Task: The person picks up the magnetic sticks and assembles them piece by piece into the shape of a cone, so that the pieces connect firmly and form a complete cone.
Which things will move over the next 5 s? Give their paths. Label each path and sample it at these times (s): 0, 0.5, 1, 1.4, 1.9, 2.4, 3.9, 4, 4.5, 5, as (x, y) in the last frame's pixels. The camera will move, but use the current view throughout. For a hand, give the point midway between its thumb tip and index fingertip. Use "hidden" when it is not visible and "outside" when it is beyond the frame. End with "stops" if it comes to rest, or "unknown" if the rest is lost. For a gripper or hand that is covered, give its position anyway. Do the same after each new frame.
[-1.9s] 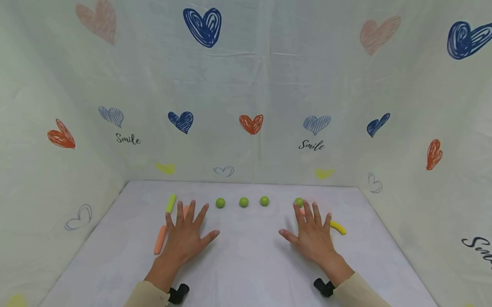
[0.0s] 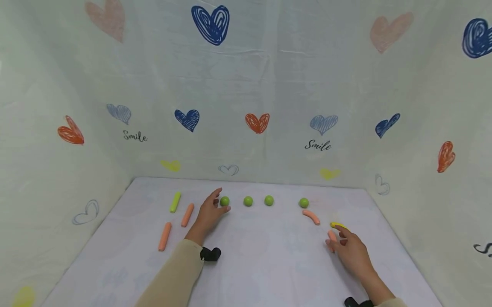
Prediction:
green magnetic ball: (224, 201) (225, 200) (225, 205) (225, 208) (224, 211) (225, 213) (241, 229) (241, 229) (249, 233) (250, 233)
curved pink magnetic stick: (334, 239) (333, 239) (333, 239) (331, 239) (326, 240) (326, 240) (278, 230) (274, 229) (265, 231) (262, 234)
left hand: (222, 199) (223, 198) (224, 207) (223, 210) (223, 213) (224, 215) (242, 233) (242, 232) (249, 237) (250, 236)
right hand: (332, 235) (330, 236) (332, 238) (331, 242) (327, 243) (326, 243) (274, 231) (271, 231) (259, 233) (260, 237)

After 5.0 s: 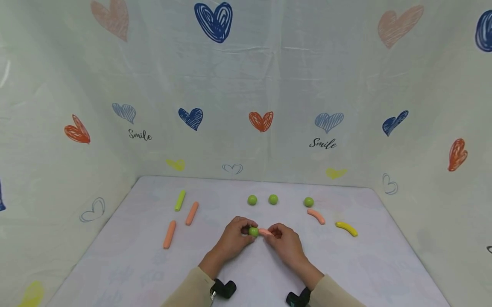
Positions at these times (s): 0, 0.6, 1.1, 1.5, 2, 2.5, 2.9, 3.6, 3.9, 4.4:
curved pink magnetic stick: (266, 233) (258, 249) (254, 244) (249, 247) (243, 245) stops
curved pink magnetic stick: (317, 215) (317, 215) (317, 215) (317, 215) (317, 215) (317, 215) (316, 216) (308, 218) stops
left hand: (254, 235) (253, 235) (250, 243) (249, 252) (242, 251) stops
right hand: (263, 236) (259, 246) (257, 250) (260, 246) (278, 238) (292, 230) (314, 217) (310, 221) (306, 216) (303, 218)

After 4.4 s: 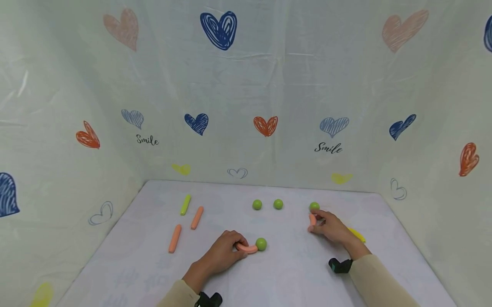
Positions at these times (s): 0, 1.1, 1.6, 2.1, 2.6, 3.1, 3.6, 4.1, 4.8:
green magnetic ball: (261, 244) (261, 244) (261, 246) (263, 248) (264, 249) (264, 249) (265, 250) (268, 249) (271, 246)
curved pink magnetic stick: (248, 249) (247, 249) (248, 250) (250, 251) (250, 252) (250, 252) (252, 254) (255, 257) (264, 260)
curved pink magnetic stick: (313, 221) (311, 221) (305, 224) (282, 230) (274, 233) (272, 234) (272, 234) (271, 232) (268, 232)
left hand: (245, 254) (245, 253) (245, 254) (246, 256) (246, 256) (247, 257) (250, 259) (255, 263) (263, 269)
right hand: (309, 223) (309, 219) (303, 222) (281, 230) (271, 233) (270, 233) (271, 235) (271, 235) (268, 244)

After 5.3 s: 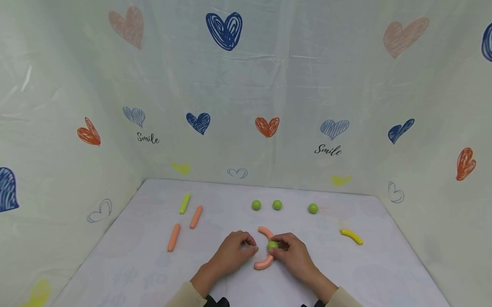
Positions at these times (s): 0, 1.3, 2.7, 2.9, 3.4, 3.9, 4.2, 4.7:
green magnetic ball: (256, 206) (256, 204) (253, 215) (253, 220) (254, 228) stops
left hand: (255, 251) (256, 204) (252, 216) (252, 222) (254, 230) stops

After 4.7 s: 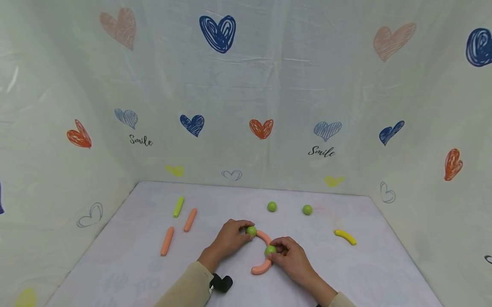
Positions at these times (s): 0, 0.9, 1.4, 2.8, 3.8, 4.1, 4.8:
green magnetic ball: (271, 251) (269, 251) (269, 252) (257, 257) (256, 255) (248, 249) (244, 241)
curved pink magnetic stick: (262, 268) (260, 269) (259, 268) (244, 257) (246, 255) (240, 232) (242, 225)
curved pink magnetic stick: (264, 236) (264, 237) (265, 236) (271, 245) (269, 250) (263, 251) (255, 251)
green magnetic ball: (251, 231) (252, 230) (252, 231) (268, 233) (269, 234) (272, 239) (269, 245)
left hand: (251, 234) (251, 233) (248, 239) (241, 260) (255, 259) (247, 250) (243, 242)
right hand: (267, 253) (266, 253) (266, 253) (260, 261) (268, 232) (270, 238) (267, 248)

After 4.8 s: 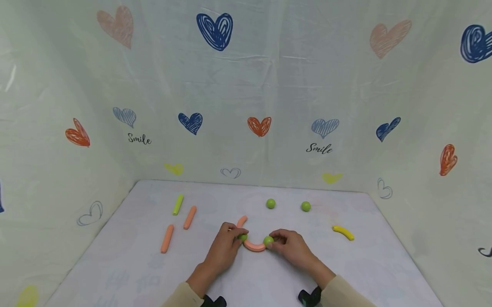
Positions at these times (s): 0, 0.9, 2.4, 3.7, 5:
curved yellow magnetic stick: (344, 231) (344, 231) (344, 231) (333, 232) (334, 228)
left hand: (242, 239) (253, 248) (256, 252) stops
right hand: (266, 245) (264, 247) (299, 226) (334, 230) (331, 228)

